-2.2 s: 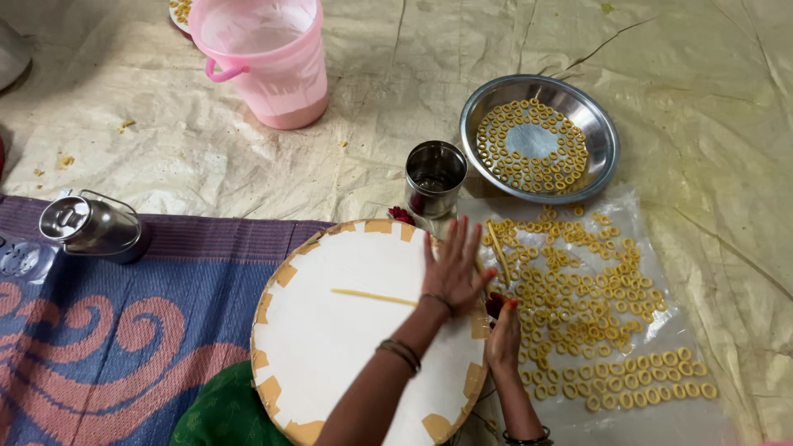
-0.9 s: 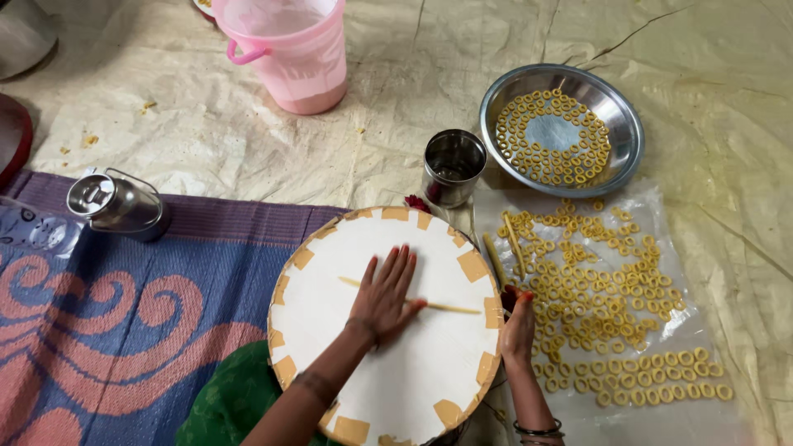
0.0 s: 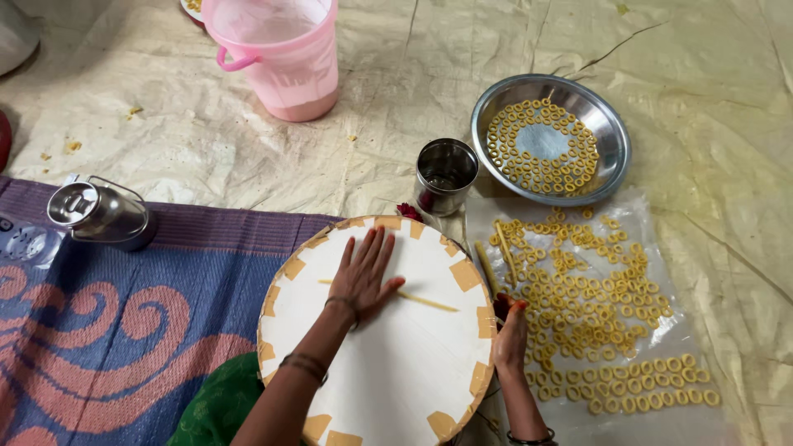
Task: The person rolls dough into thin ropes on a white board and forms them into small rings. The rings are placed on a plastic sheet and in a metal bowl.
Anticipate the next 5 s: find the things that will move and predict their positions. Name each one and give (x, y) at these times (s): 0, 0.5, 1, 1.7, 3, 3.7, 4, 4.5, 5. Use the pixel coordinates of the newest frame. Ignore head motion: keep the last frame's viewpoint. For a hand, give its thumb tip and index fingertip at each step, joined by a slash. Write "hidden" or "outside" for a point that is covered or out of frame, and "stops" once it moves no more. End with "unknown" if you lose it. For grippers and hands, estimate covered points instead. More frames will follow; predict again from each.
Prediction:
yellow dough strand: (392, 292) (379, 302) (373, 298) (383, 311) (357, 346) (358, 369) (355, 379) (360, 386) (392, 364)
small yellow dough ring: hidden hidden hidden hidden hidden (325, 364) (319, 372) (324, 375) (322, 342)
left hand: (404, 278)/(388, 233) (348, 324)/(326, 274) (328, 337)/(293, 282) (325, 330)/(301, 293) (331, 344)/(342, 331) (336, 365)/(344, 355) (330, 371)/(336, 366) (336, 373)/(335, 367) (331, 334)/(345, 326)
right hand: (522, 303)/(501, 294) (521, 318)/(539, 307) (410, 368)/(414, 358) (344, 305)/(345, 300) (336, 365)/(340, 354) (353, 363)/(351, 371) (347, 374)/(346, 373) (354, 373)/(357, 371) (384, 333)/(389, 335)

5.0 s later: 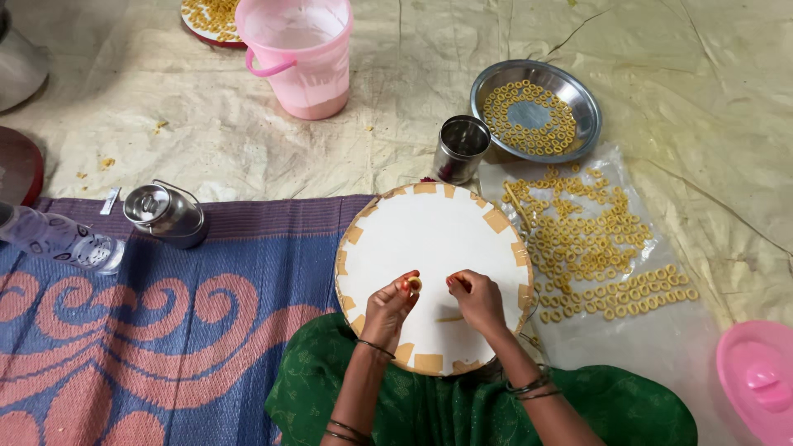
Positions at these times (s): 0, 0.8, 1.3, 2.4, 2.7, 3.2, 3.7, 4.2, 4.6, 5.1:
yellow dough strand: (456, 308) (454, 302) (456, 299) (455, 300) (455, 295) (448, 300) (457, 313) (465, 320) stops
small yellow dough ring: (414, 284) (409, 279) (409, 263) (408, 215) stops
left hand: (408, 285)/(417, 278) (409, 283)/(415, 278) (402, 269)/(408, 265) (416, 267)/(420, 262) (432, 293)/(441, 295) (432, 289)/(441, 287) (435, 294)/(441, 287) (437, 304)/(438, 303) (432, 302)/(432, 298) (422, 289)/(429, 294)
right hand: (448, 281)/(449, 285) (445, 293)/(442, 287) (450, 294)/(445, 287) (454, 293)/(456, 286) (458, 290)/(459, 283) (452, 296)/(444, 289) (444, 301)/(438, 310) (446, 311)/(444, 316) stops

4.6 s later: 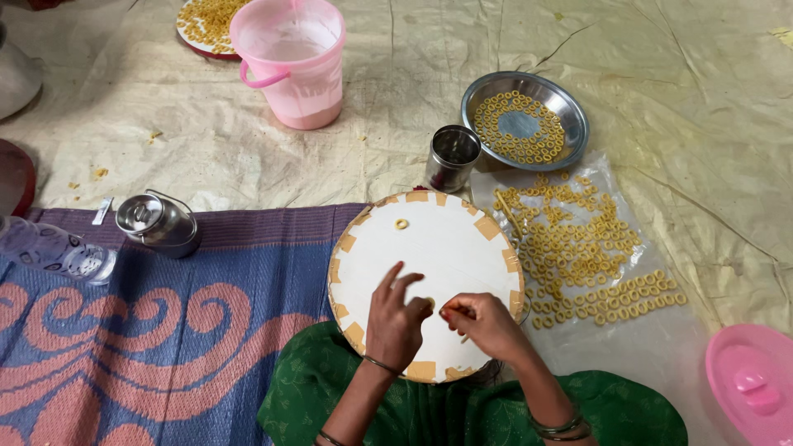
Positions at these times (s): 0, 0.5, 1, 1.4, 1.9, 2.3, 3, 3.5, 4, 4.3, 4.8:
yellow dough strand: (461, 331) (461, 333) (460, 334) (459, 336) (472, 328) (457, 301) (441, 306) (439, 303) (432, 304) (439, 309) (439, 309)
small yellow dough ring: (429, 304) (419, 293) (417, 290) (401, 282) (384, 226) stops
left hand: (427, 310)/(427, 306) (416, 298)/(424, 302) (415, 297)/(418, 299) (404, 286)/(404, 280) (379, 231)/(382, 231) (416, 263)/(419, 252) (428, 309)/(428, 290) (427, 313)/(436, 305) (426, 306)/(435, 296) (433, 316)/(438, 305) (423, 309)/(429, 306)
right hand: (443, 313)/(441, 319) (442, 314)/(441, 320) (440, 315)/(438, 322) (443, 316)/(442, 323) (458, 310)/(457, 318) (458, 301)/(450, 293) (447, 315)/(445, 312) (449, 306)/(441, 295) (437, 316)/(433, 319) (441, 318)/(438, 325) (442, 314)/(439, 318)

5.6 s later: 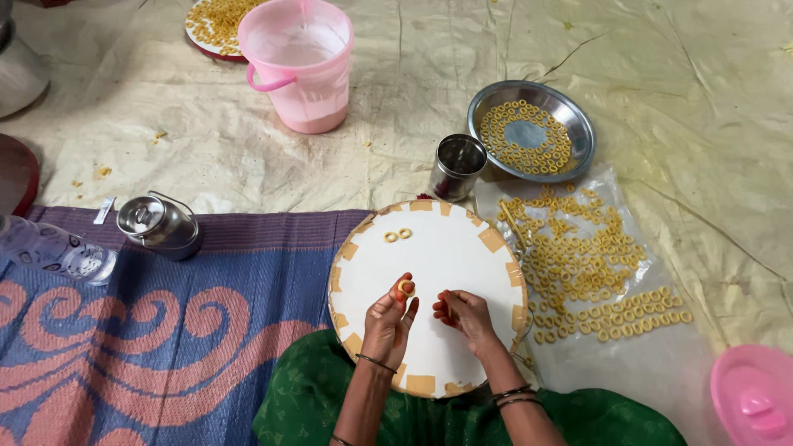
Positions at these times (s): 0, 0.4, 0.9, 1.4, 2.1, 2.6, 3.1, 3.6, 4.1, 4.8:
yellow dough strand: (449, 307) (445, 309) (445, 309) (445, 307) (442, 298) (458, 322) (455, 308) hidden hidden hidden
small yellow dough ring: (406, 287) (410, 287) (411, 282) (386, 216) (399, 219) stops
left hand: (405, 296)/(410, 289) (409, 296)/(413, 287) (399, 284)/(410, 281) (386, 218)/(383, 216) (406, 262)/(410, 258) (451, 327)/(453, 315) (436, 331)/(420, 285) (416, 344)/(383, 270) stops
right hand: (443, 293)/(440, 302) (440, 291)/(437, 300) (441, 292)/(437, 302) (442, 293)/(436, 303) (445, 298)/(435, 293) (462, 327)/(462, 312) (464, 312)/(463, 304) (444, 282)/(450, 253) (434, 292)/(440, 259) (428, 294)/(433, 260)

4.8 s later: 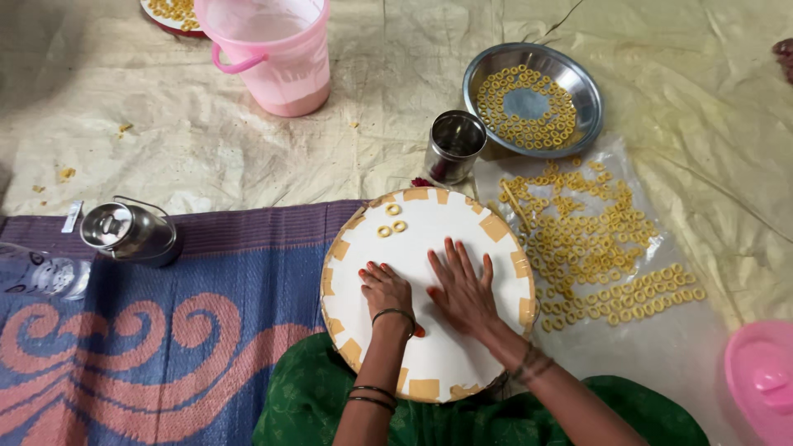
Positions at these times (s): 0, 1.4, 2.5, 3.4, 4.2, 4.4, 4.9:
yellow dough strand: hidden hidden hidden hidden (466, 268) (470, 269) (472, 289)
left hand: (419, 339)/(380, 263) (416, 338)/(379, 263) (416, 338)/(377, 263) (413, 340)/(376, 264) (411, 337)/(376, 264) (412, 338)/(377, 263) (447, 297)/(429, 268)
right hand: (428, 288)/(433, 251) (437, 258)/(439, 223) (431, 298)/(426, 263) (437, 310)/(433, 274) (476, 272)/(476, 265) (481, 273)/(481, 267) (486, 290)/(480, 284)

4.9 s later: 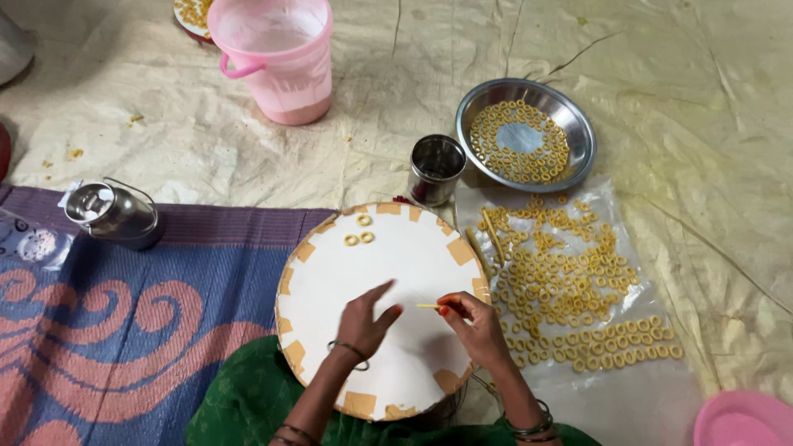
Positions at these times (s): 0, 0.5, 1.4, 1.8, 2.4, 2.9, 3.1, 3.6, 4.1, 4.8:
yellow dough strand: (429, 306) (432, 304) (441, 301) (440, 304) (426, 286) (426, 282) (426, 282) (431, 290) (453, 295) (470, 295)
left hand: (401, 310)/(389, 279) (422, 307)/(425, 305) (437, 309)/(443, 301) (436, 314)/(437, 307) (420, 287)/(428, 285) (417, 286)/(424, 280) (421, 286)/(427, 279) (429, 296)/(430, 291) (431, 295)/(428, 276) (430, 302)/(412, 266)
right hand: (442, 308)/(439, 302) (445, 307)/(438, 301) (445, 312)/(449, 299) (444, 312)/(447, 309) (456, 303)/(453, 302) (457, 303)/(452, 302) (456, 303)/(451, 302) (458, 300)/(450, 291) (463, 304)/(456, 285) (476, 296)/(473, 281)

